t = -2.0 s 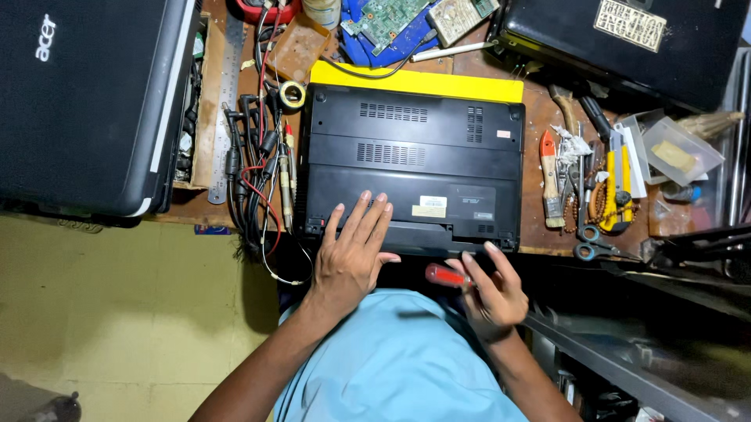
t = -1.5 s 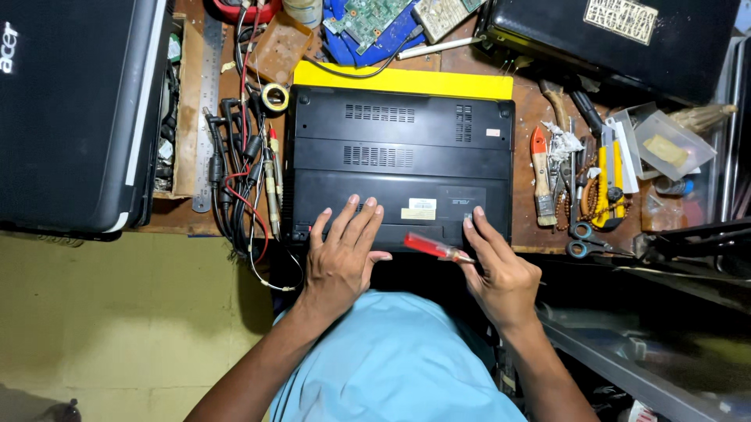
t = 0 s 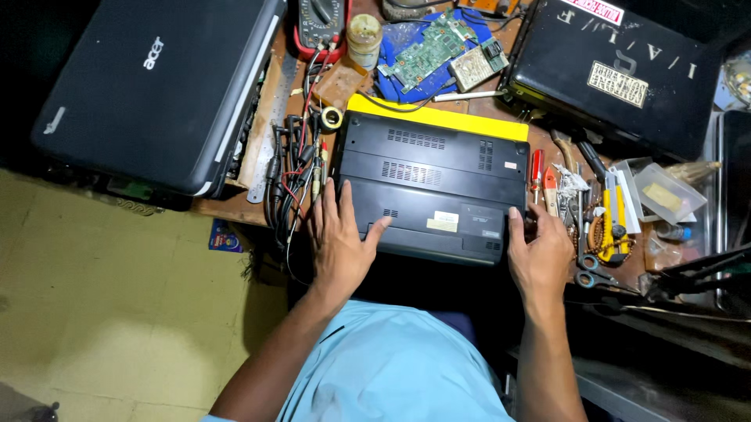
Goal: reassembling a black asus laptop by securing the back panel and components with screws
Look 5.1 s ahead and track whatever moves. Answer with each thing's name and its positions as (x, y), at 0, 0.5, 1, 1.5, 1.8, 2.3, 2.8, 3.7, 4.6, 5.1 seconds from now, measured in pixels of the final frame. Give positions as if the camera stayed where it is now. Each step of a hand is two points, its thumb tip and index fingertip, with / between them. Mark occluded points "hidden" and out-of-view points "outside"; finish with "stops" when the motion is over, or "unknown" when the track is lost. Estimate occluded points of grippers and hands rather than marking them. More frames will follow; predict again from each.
glossy black ASUS laptop: (428, 188) (428, 187) (432, 190) (450, 176) (458, 196) (441, 213) (434, 206) (433, 190) (431, 196) (433, 196)
left hand: (392, 221)/(346, 183) (376, 175)/(329, 165) (366, 165)/(328, 168) (356, 152)/(331, 162) (284, 175)/(335, 147) (298, 186)/(322, 195) (326, 224)/(327, 163) (355, 195)/(332, 150) stops
right hand: (511, 211)/(528, 203) (495, 200)/(521, 203) (502, 202)/(515, 214) (560, 189)/(555, 199) (612, 208)/(592, 214) (597, 227)/(558, 217) (542, 240)/(538, 185) (517, 199)/(539, 166) (518, 200)/(527, 177) (509, 199)/(526, 175)

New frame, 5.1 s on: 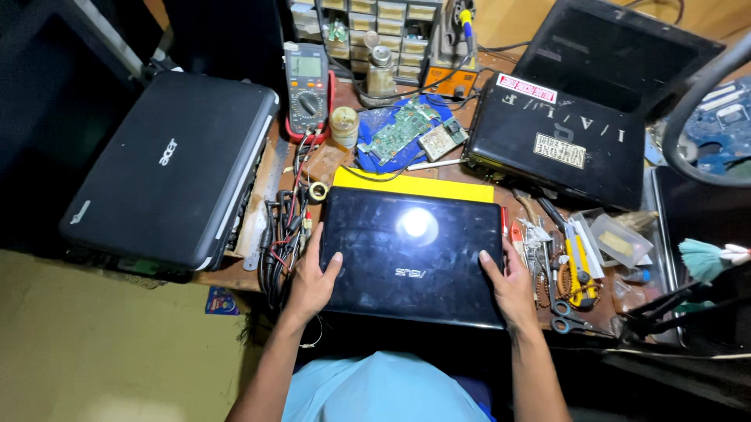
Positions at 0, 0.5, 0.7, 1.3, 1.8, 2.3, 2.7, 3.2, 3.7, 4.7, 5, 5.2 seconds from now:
glossy black ASUS laptop: (412, 257) (413, 256) (413, 256) (412, 256) (412, 257) (413, 255) (411, 254) (411, 254) (411, 247) (438, 237) (426, 240) (419, 244)
left hand: (339, 258)/(321, 223) (339, 259)/(322, 224) (338, 259)/(321, 224) (339, 259)/(321, 224) (339, 257)/(321, 223) (339, 256)/(321, 222) (341, 257)/(320, 222) (336, 252)/(321, 219) (329, 236)/(318, 232) (352, 245)/(354, 221) (339, 253)/(340, 224) (335, 256)/(334, 224)
right hand: (479, 256)/(493, 233) (482, 255)/(494, 234) (481, 255)/(493, 234) (481, 256)/(494, 235) (482, 255)/(494, 234) (483, 255)/(494, 234) (483, 254)/(493, 232) (490, 258)/(495, 243) (497, 268)/(494, 255) (525, 289)/(519, 269) (482, 287)/(472, 271) (466, 289)/(459, 277)

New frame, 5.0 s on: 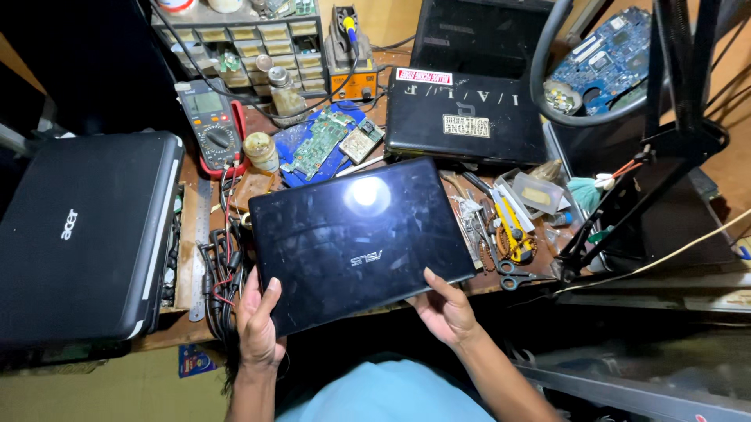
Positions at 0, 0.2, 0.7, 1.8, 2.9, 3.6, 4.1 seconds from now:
glossy black ASUS laptop: (360, 244) (355, 249) (368, 241) (358, 236) (60, 242) (52, 240) (43, 237)
left hand: (275, 280)/(272, 252) (270, 285)/(265, 253) (285, 278)/(277, 248) (269, 286)/(252, 262) (57, 341)/(46, 368) (41, 320)/(40, 352) (90, 289)/outside
right hand: (425, 272)/(414, 260) (413, 278)/(405, 269) (402, 281)/(386, 273) (399, 279)/(387, 282) (119, 202)/(146, 205) (109, 197)/(164, 211) (111, 200)/(160, 217)

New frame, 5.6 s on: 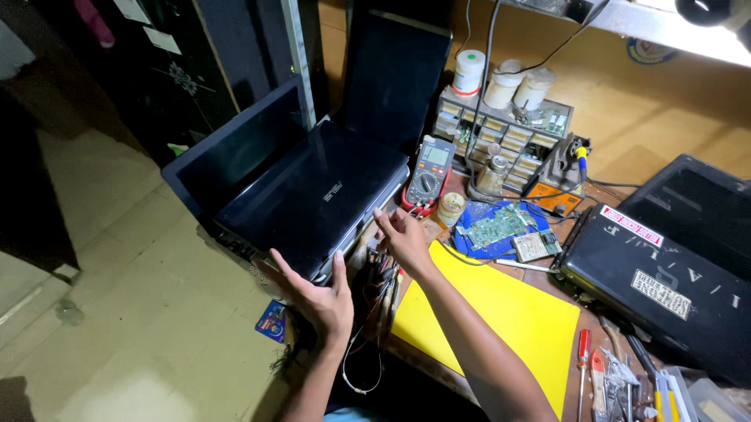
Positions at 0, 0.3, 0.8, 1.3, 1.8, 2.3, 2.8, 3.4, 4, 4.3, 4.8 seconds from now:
slim dark blue ASUS laptop: (393, 80) (393, 80) (393, 80) (393, 80) (393, 80) (379, 75) (383, 79) (353, 114) (419, 138) (562, 249) (515, 326)
left hand: (341, 255)/(269, 248) (362, 263)/(327, 243) (400, 255)/(398, 235) (406, 207)/(400, 187) (409, 198)/(393, 180) (400, 198)/(383, 174) (405, 196)/(390, 186) (395, 203)/(387, 179) (402, 185)/(384, 167) (443, 239)/(440, 249) (430, 297)/(424, 287)
right hand: (375, 211)/(379, 227) (382, 220)/(399, 240) (399, 195)/(409, 215) (413, 146)/(418, 156) (388, 109)/(404, 103) (397, 82)/(419, 39) (408, 71)/(437, 27) (378, 99)/(385, 88) (464, 190)/(485, 163) (631, 323)/(663, 337) (577, 370)/(583, 368)

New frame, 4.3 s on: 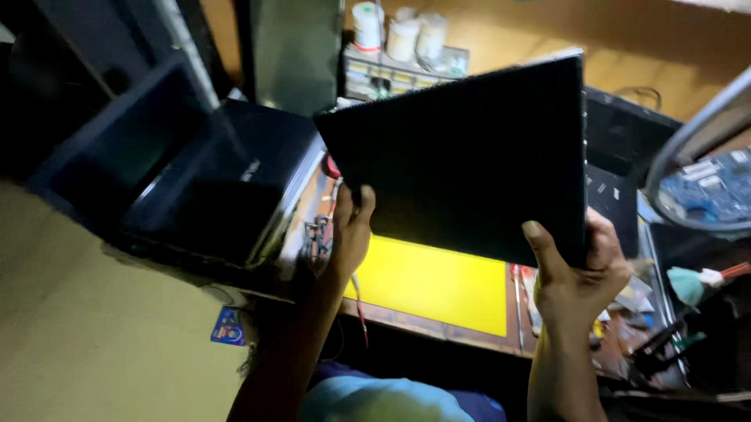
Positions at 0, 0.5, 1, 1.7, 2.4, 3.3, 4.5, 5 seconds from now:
slim dark blue ASUS laptop: (464, 164) (447, 258) (439, 265) (442, 267) (440, 262) (434, 271) stops
yellow work mat: (432, 284) (432, 284) (432, 284) (390, 212) (449, 201) (506, 272) stops
left hand: (368, 191)/(367, 202) (373, 255)/(366, 247) (375, 258)/(363, 250) (376, 261)/(363, 256) (376, 266)/(365, 257) (365, 267)/(356, 260) (365, 268)/(357, 252) (340, 264)/(353, 250)
right hand: (533, 220)/(558, 225) (507, 282)/(512, 279) (492, 290)/(503, 285) (501, 292)/(508, 288) (497, 281)/(507, 273) (490, 298)/(507, 290) (466, 336)/(485, 299) (471, 327)/(487, 305)

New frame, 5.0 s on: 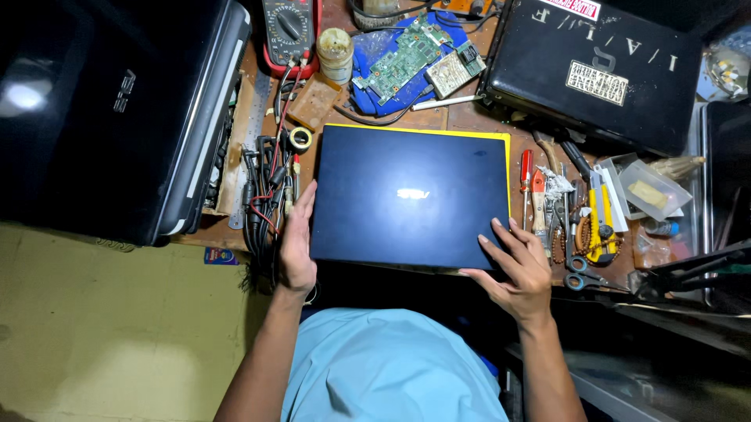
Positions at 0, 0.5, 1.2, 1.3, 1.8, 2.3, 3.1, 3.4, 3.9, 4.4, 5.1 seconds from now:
left hand: (290, 209)/(309, 182) (288, 217)/(311, 182) (290, 221)/(309, 184) (290, 221)/(310, 184) (293, 221)/(311, 185) (295, 217)/(312, 183) (346, 211)/(328, 185) (352, 213)/(329, 186) (354, 213)/(329, 185) (354, 214)/(329, 187) (307, 212)/(331, 185)
right hand: (460, 266)/(481, 241) (523, 152)/(541, 148) outside/(551, 14) outside/(552, 9) (552, 60)/(539, 99) (493, 172)/(493, 153) (475, 182)/(488, 155) stops

